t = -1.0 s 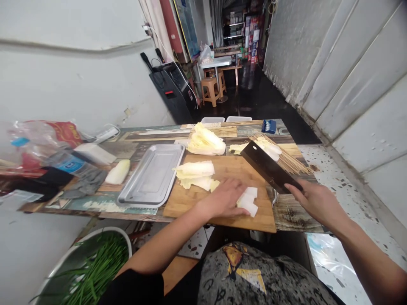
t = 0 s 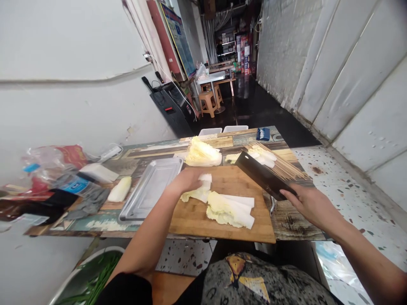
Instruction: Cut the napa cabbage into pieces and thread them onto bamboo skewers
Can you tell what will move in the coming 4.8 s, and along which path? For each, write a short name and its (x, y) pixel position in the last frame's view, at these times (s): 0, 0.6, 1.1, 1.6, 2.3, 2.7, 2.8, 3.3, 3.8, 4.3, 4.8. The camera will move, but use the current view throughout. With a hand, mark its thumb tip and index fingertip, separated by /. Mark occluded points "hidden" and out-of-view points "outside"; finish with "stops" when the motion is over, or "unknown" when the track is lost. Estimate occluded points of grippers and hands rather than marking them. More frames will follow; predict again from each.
dark steel cleaver: (261, 175) (275, 167) (255, 163) (246, 173) (240, 172) (247, 147) (248, 150) (252, 174) (262, 161) (234, 171) (235, 172)
napa cabbage leaf: (203, 179) (247, 169) (243, 171) (238, 183) (241, 183) (236, 180) (236, 196) (232, 198) (232, 198) hidden hidden
napa cabbage leaf: hidden (200, 175) (200, 175) (200, 175) (200, 175) (200, 175) (200, 175) (199, 178) (218, 160) (234, 182) (234, 184)
left hand: (199, 181)/(204, 172) (242, 171)/(250, 168) (237, 181)/(235, 183) (236, 190)/(237, 190) (234, 189)/(235, 191) (227, 184)/(231, 184) (226, 197)/(230, 196) (190, 185)/(198, 184) (214, 170)/(216, 170) (231, 191)/(234, 186) (231, 191)/(235, 185)
right hand: (282, 190)/(289, 197) (296, 183)/(300, 190) (277, 175)/(280, 179) (268, 178)/(274, 183) (261, 182)/(266, 184) (265, 156)/(271, 157) (268, 159)/(274, 162) (274, 186)/(278, 187) (281, 175)/(286, 178) (255, 175)/(261, 178) (254, 177)/(261, 179)

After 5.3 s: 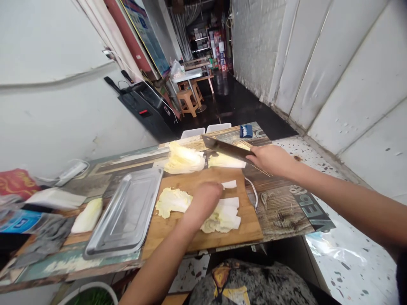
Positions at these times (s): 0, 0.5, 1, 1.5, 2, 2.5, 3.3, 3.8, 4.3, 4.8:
dark steel cleaver: (228, 149) (238, 173) (235, 175) (233, 165) (214, 174) (215, 172) (235, 153) (239, 169) (243, 161) (242, 152)
napa cabbage leaf: (223, 185) (219, 204) (218, 202) hidden hidden hidden hidden hidden hidden hidden
napa cabbage leaf: (174, 202) (174, 202) (173, 188) (215, 178) (216, 182) (217, 182) (222, 185) (218, 203) (218, 203) hidden
napa cabbage leaf: hidden hidden hidden hidden hidden hidden hidden hidden (191, 156) (222, 176)
left hand: (215, 190)/(217, 193) (198, 216)/(207, 204) (168, 193)/(173, 189) (219, 187)/(220, 189) (217, 192)/(221, 191) (218, 192)/(222, 191) (215, 187)/(216, 191) (205, 191)/(207, 195) (185, 156)/(187, 158) (223, 183)/(218, 185)
right hand: (248, 156)/(255, 157) (260, 182)/(265, 184) (257, 184)/(262, 185) (256, 174)/(260, 176) (236, 175)/(242, 175) (236, 174)/(242, 174) (257, 162)/(264, 164) (259, 170)/(266, 172) (263, 167)/(268, 168) (265, 164)/(270, 169)

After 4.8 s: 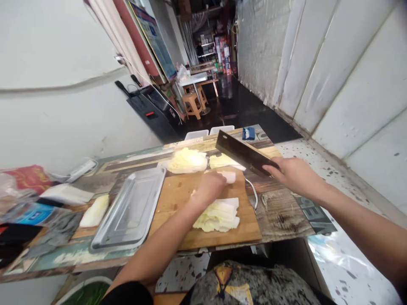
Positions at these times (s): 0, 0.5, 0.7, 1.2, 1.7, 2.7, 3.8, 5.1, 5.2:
dark steel cleaver: (243, 154) (245, 162) (246, 165) (250, 162) (223, 174) (225, 177) (225, 179) (239, 168) (238, 170)
napa cabbage leaf: (224, 177) (190, 179) (188, 178) (198, 167) (221, 188) (223, 188) (224, 190) (217, 201) (217, 200)
left hand: (224, 184)/(219, 186) (188, 187)/(185, 186) (185, 180)/(184, 182) (198, 176)/(195, 182) (217, 198)/(223, 200) (222, 196)/(227, 197) (221, 199)/(226, 198) (207, 206)/(211, 206) (189, 192)/(193, 189)
right hand: (266, 166)/(271, 171) (268, 172)/(271, 175) (267, 175)/(270, 178) (270, 175)/(273, 178) (246, 182)/(251, 185) (248, 184)/(253, 187) (249, 182)/(255, 183) (261, 176)/(265, 178) (260, 179)/(264, 181)

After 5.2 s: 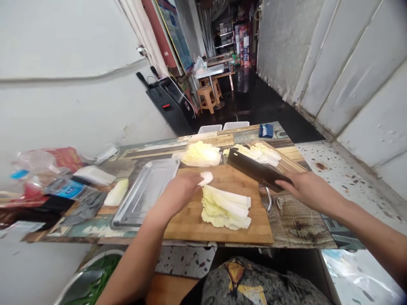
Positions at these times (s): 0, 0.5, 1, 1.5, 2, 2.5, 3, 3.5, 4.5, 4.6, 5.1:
dark steel cleaver: (253, 169) (258, 167) (241, 170) (242, 175) (241, 176) (240, 176) (243, 165) (238, 171) (254, 161) (254, 157) (259, 160)
napa cabbage leaf: (203, 178) (204, 167) (244, 182) (243, 184) (243, 186) (243, 188) (241, 183) (240, 185) (230, 196) stops
napa cabbage leaf: hidden hidden hidden hidden hidden hidden hidden hidden (204, 149) (205, 149) (213, 141)
left hand: (202, 185)/(206, 183) (201, 174)/(204, 176) (235, 189)/(239, 191) (236, 194)/(240, 193) (236, 194)/(239, 194) (235, 193)/(238, 194) (236, 192)/(237, 194) (236, 193)/(237, 195) (204, 158)/(209, 155) (204, 155)/(209, 154) (213, 147)/(213, 150)
right hand: (278, 181)/(282, 183) (281, 178)/(285, 182) (267, 179)/(272, 183) (266, 184)/(271, 187) (267, 183)/(274, 184) (264, 182)/(269, 183) (268, 171)/(274, 171) (261, 178)/(265, 179) (273, 166)/(280, 171) (272, 164)/(280, 168) (283, 169)/(287, 172)

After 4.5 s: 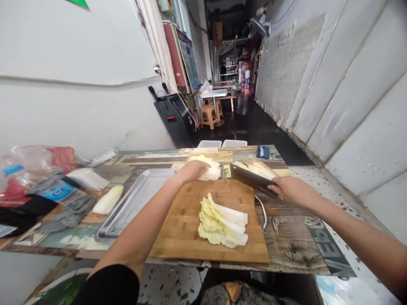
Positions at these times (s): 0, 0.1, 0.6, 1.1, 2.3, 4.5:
dark steel cleaver: (252, 180) (252, 175) (257, 179) (238, 186) (242, 177) (241, 184)
napa cabbage leaf: (206, 164) (206, 164) (215, 157) hidden hidden hidden
left hand: (205, 172)/(209, 169) (205, 169)/(209, 168) (215, 162)/(214, 165) unknown
right hand: (269, 186)/(276, 191) (269, 183)/(275, 188) (279, 189)/(282, 193) (261, 196)/(266, 200) (265, 189)/(268, 190) (264, 196)/(269, 201)

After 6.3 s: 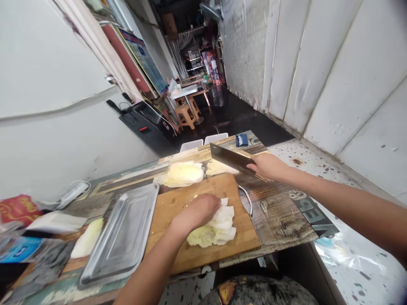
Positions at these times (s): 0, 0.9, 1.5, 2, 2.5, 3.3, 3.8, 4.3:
dark steel cleaver: (231, 158) (232, 180) (234, 168) (234, 170) (236, 174) (218, 179) (217, 179) (215, 173)
napa cabbage leaf: hidden (188, 171) (189, 173) (188, 169) (186, 165) (217, 189) stops
left hand: (221, 205)/(220, 211) (195, 182)/(194, 184) (190, 183)/(196, 178) unknown
right hand: (249, 165)/(255, 166) (252, 181)/(258, 182) (253, 172)/(260, 174) (256, 175)/(261, 176) (255, 176)/(260, 178) (240, 181)/(245, 183) (238, 181)/(244, 183) (238, 175)/(246, 177)

